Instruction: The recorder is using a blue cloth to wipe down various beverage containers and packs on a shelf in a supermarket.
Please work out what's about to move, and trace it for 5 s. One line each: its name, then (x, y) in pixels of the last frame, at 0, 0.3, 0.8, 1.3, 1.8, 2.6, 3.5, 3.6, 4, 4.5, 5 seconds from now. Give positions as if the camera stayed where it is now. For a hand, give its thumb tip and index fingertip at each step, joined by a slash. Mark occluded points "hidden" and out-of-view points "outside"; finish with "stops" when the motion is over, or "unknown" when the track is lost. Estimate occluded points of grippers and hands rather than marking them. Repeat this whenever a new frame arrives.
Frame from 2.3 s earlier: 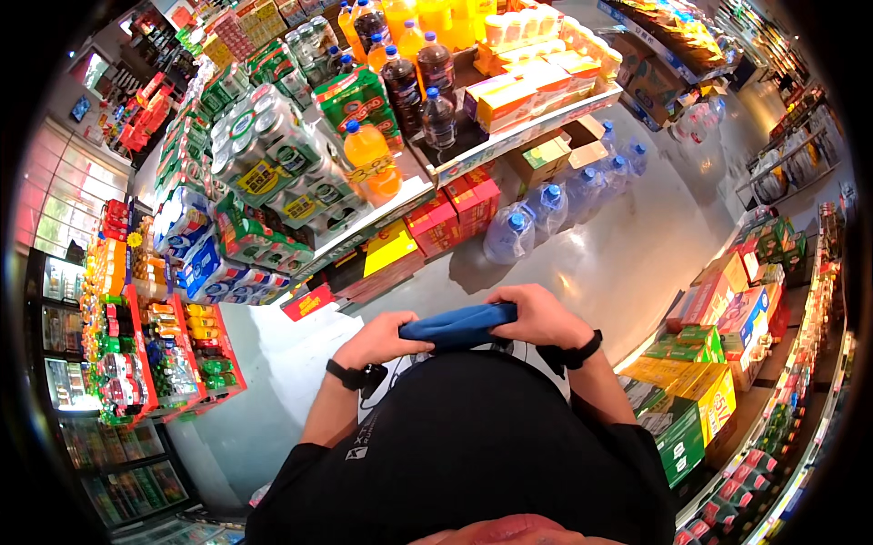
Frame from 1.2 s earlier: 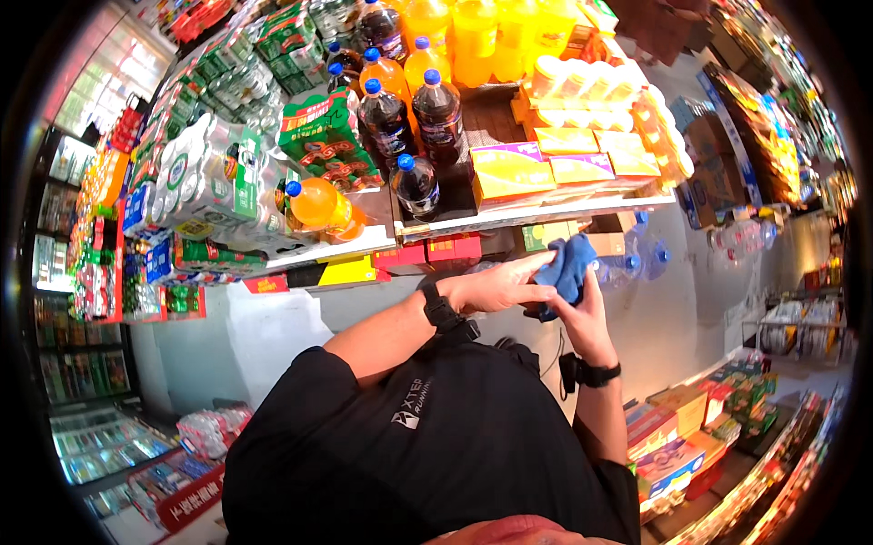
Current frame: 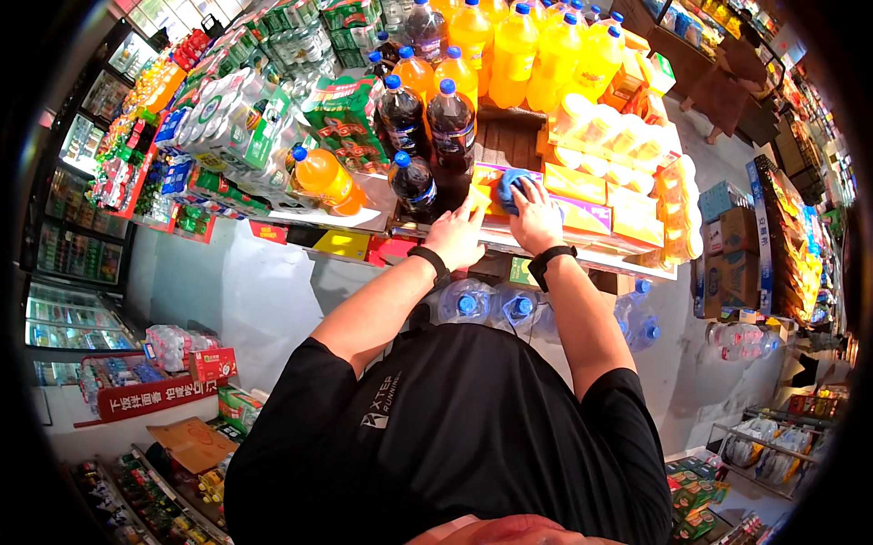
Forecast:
blue cloth: (514, 189) (530, 187) (496, 192) (502, 196) (494, 231) (437, 273) (371, 394) (372, 398) (320, 385) (256, 328) (306, 349)
left hand: (481, 246)/(477, 202) (475, 250)/(476, 205) (474, 253)/(475, 208) (473, 252)/(474, 210) (467, 253)/(471, 224) (431, 266)/(442, 255) (360, 404)/(369, 390) (357, 411)/(366, 398) (261, 369)/(288, 353) (248, 327)/(262, 316) (321, 348)/(336, 348)
right hand: (514, 213)/(512, 185) (515, 210)/(522, 179) (498, 219)/(491, 191) (503, 221)/(495, 193) (501, 240)/(492, 215) (446, 255)/(449, 240) (391, 364)/(391, 349) (398, 368)/(398, 353) (388, 370)/(404, 346) (302, 329)/(306, 315) (338, 382)/(336, 360)

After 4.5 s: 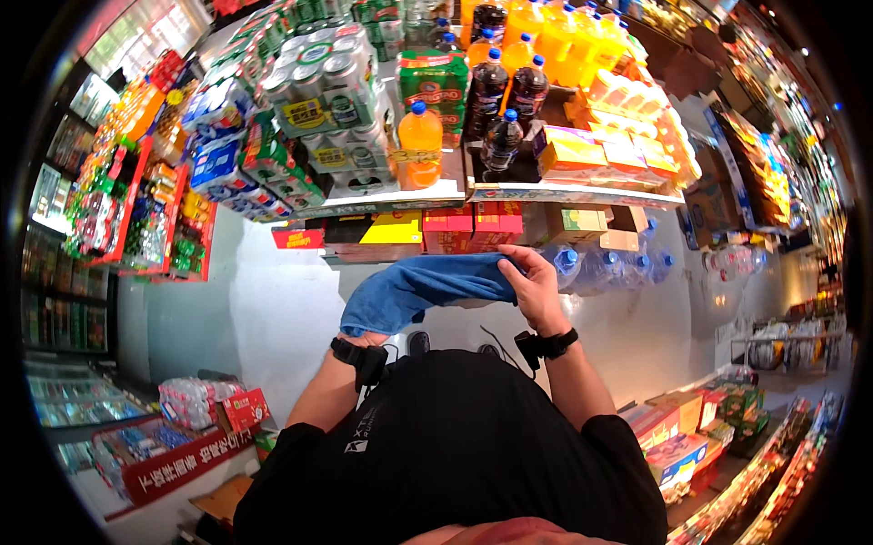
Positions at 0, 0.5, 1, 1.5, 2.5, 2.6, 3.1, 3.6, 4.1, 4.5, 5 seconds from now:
blue cloth: (426, 285) (515, 276) (639, 304) (635, 306) (316, 230) (270, 188) (225, 154) (183, 188) (164, 193) (161, 171) (142, 161)
left hand: (420, 284)/(430, 269) (534, 268)/(541, 267) (651, 317)/(651, 304) (655, 320)/(658, 302) (269, 347)/(270, 325) (262, 337)/(266, 321) (209, 200)/(194, 190) (182, 202)/(180, 182) (164, 199)/(172, 183) (156, 179)/(166, 167) (135, 162)/(142, 158)
right hand: (498, 261)/(497, 246) (558, 297)/(548, 276) (660, 312)/(661, 282) (650, 319)/(650, 277) (316, 202)/(301, 204) (277, 177)/(263, 174) (217, 182)/(208, 172) (180, 191)/(173, 181) (161, 192)/(156, 185) (160, 176)/(160, 159) (147, 161)/(148, 152)

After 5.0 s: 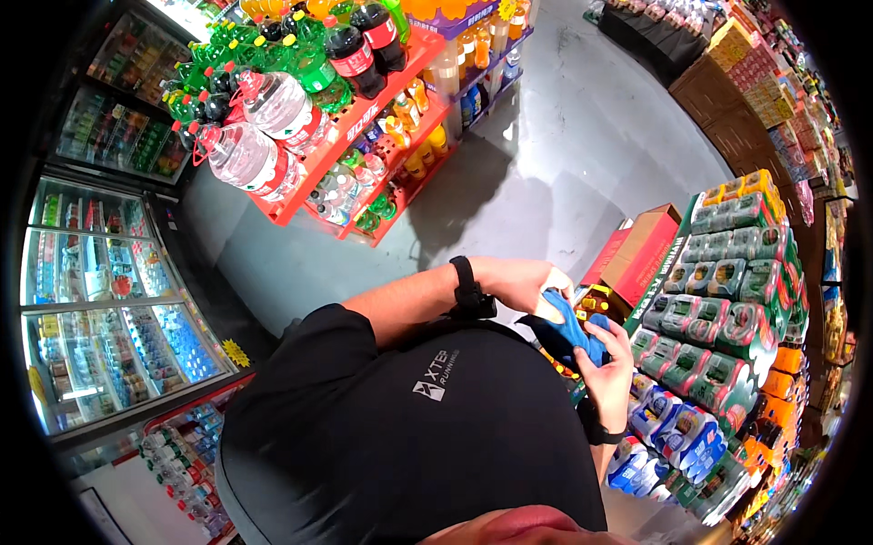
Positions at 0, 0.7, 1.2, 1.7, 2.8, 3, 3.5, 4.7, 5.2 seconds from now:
blue cloth: (569, 328) (617, 205) (684, 137) (680, 84) (808, 156) (782, 176) (779, 173) (781, 205) (784, 211)
left hand: (557, 319)/(565, 308) (591, 188)/(609, 185) (676, 144)/(662, 148) (674, 59)/(671, 61) (792, 128)/(798, 137) (766, 139)/(773, 152) (772, 143)/(777, 152) (777, 194)/(782, 207) (774, 206)/(786, 216)
right hand: (580, 349)/(590, 323) (641, 215)/(648, 224) (707, 136)/(702, 138) (701, 98)/(698, 105) (805, 153)/(810, 156) (772, 157)/(780, 170) (771, 178)/(780, 196) (780, 198)/(784, 219) (784, 193)/(788, 217)

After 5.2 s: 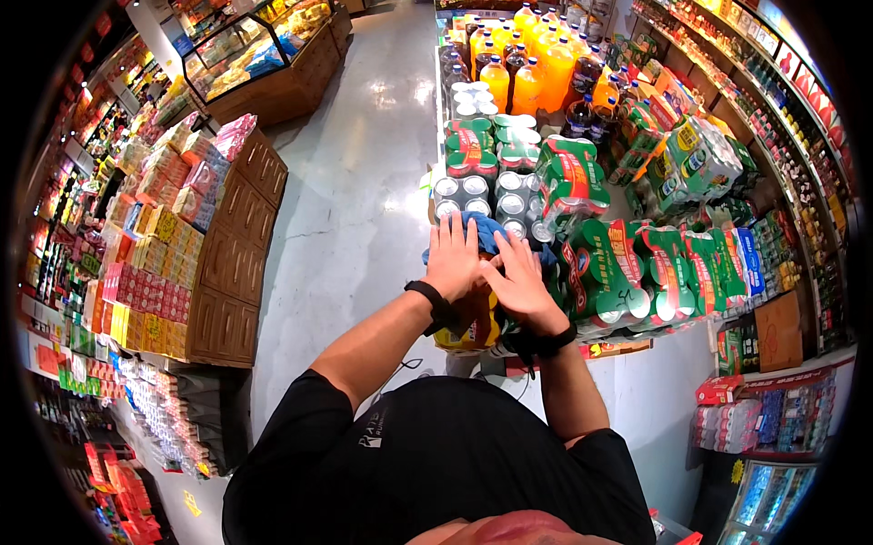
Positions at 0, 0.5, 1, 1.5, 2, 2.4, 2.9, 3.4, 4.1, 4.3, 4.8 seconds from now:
blue cloth: (486, 236) (488, 230) (472, 207) (469, 202) (485, 212) (485, 188) (486, 178) (484, 178) (483, 175) (464, 146) (473, 238)
yellow shrink-wrapped six-pack of cans: (477, 311) (477, 311) (477, 311) (477, 311) (477, 311) (473, 278) (483, 289) (474, 292) (565, 258) (563, 260) (559, 253)
left hand: (485, 257)/(469, 217) (493, 260)/(469, 214) (466, 245)/(473, 198) (472, 236)/(476, 188) (468, 214)/(475, 186) (476, 178)/(471, 168) (480, 167)/(477, 162) (480, 169)/(477, 163) (477, 148)/(480, 153) (456, 122)/(473, 127) (464, 253)/(473, 248)
right hand: (481, 263)/(497, 229) (476, 265)/(494, 233) (453, 241)/(475, 212) (445, 229)/(476, 206) (428, 277)/(480, 236) (443, 263)/(494, 236) (448, 255)/(500, 232) (436, 255)/(495, 233) (525, 234)/(581, 209) (528, 235)/(581, 207) (525, 227)/(573, 211)

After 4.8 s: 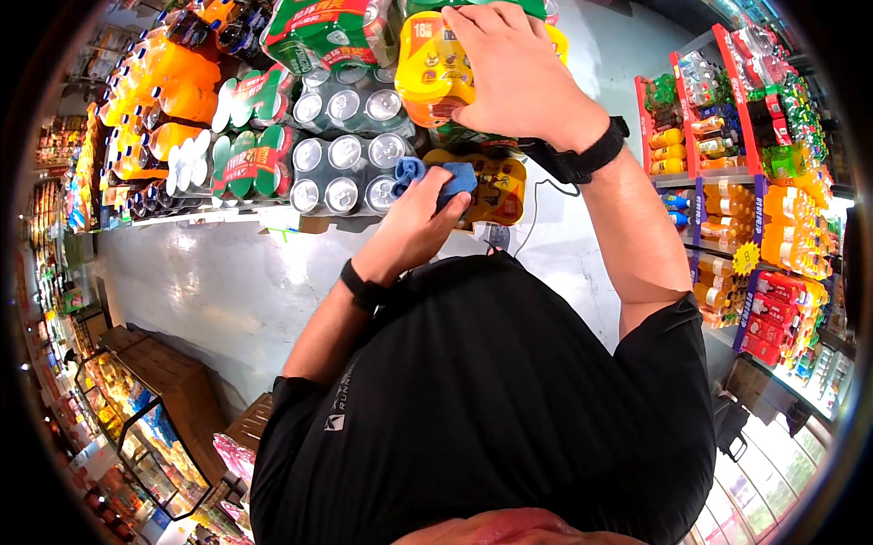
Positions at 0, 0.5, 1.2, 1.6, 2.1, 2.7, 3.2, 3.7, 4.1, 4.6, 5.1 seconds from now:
blue cloth: (436, 180) (454, 164) (463, 186) (444, 227) (396, 184) (433, 178) (476, 169) (475, 177) (412, 184) (337, 175) (319, 178)
yellow shrink-wrapped six-pack of cans: (471, 68) (466, 67) (467, 67) (477, 81) (497, 185) (504, 194) (505, 199) (506, 204) stops
left hand: (462, 196)/(450, 183) (501, 204)/(501, 164) (462, 241)/(474, 214) (442, 238)/(439, 205) (400, 198)/(373, 161) (471, 202)/(464, 168) (538, 238)/(552, 184) (519, 251)/(529, 219) (414, 229)/(413, 197) (373, 192)/(334, 179) (349, 203)/(334, 187)
right hand: (463, 96)/(457, 20) (476, 84)/(471, 19) (480, 89)/(462, 29) (477, 118)/(437, 33) (479, 237)/(455, 153) (473, 227)/(458, 168) (507, 249)/(556, 160) (522, 254)/(509, 193) (503, 273)/(464, 218) (523, 270)/(492, 230) (510, 257)/(503, 217)

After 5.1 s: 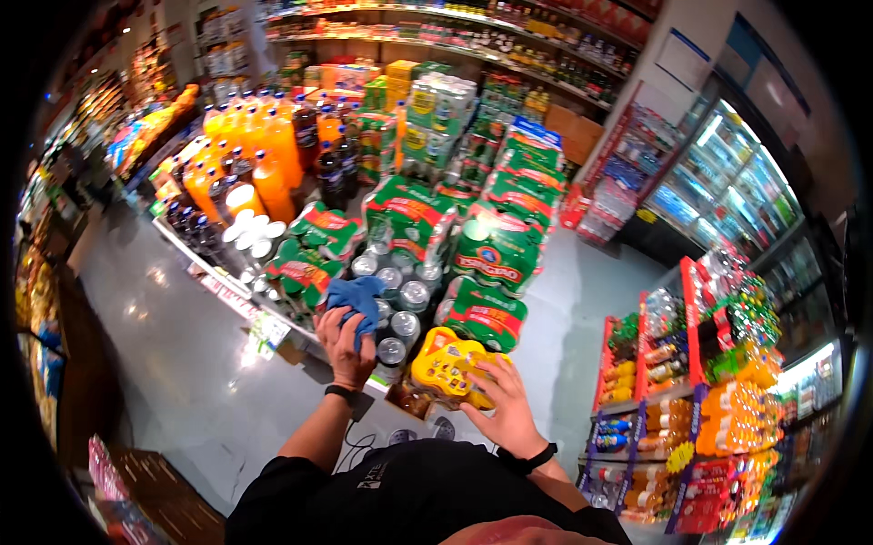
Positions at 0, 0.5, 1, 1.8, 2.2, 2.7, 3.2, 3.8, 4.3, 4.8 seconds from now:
blue cloth: (355, 302) (357, 304) (445, 328) (586, 321) (609, 290) (613, 244) (620, 185) (586, 119) (566, 121) (556, 113)
left hand: (365, 330)/(362, 314) (367, 326)/(361, 315) (423, 310)/(432, 295) (589, 330)/(596, 312) (599, 277)/(599, 272) (605, 227)/(598, 221) (615, 175)/(610, 175) (583, 134)/(576, 128) (583, 137)/(569, 123) (577, 127)/(562, 110)
right hand: (466, 404)/(470, 373) (511, 416)/(513, 393) (604, 406)/(608, 388) (620, 355)/(618, 318) (621, 300)/(611, 285) (628, 247)/(617, 233) (624, 177)/(620, 172) (595, 117)/(593, 110) (581, 129)/(568, 120) (563, 118)/(547, 108)

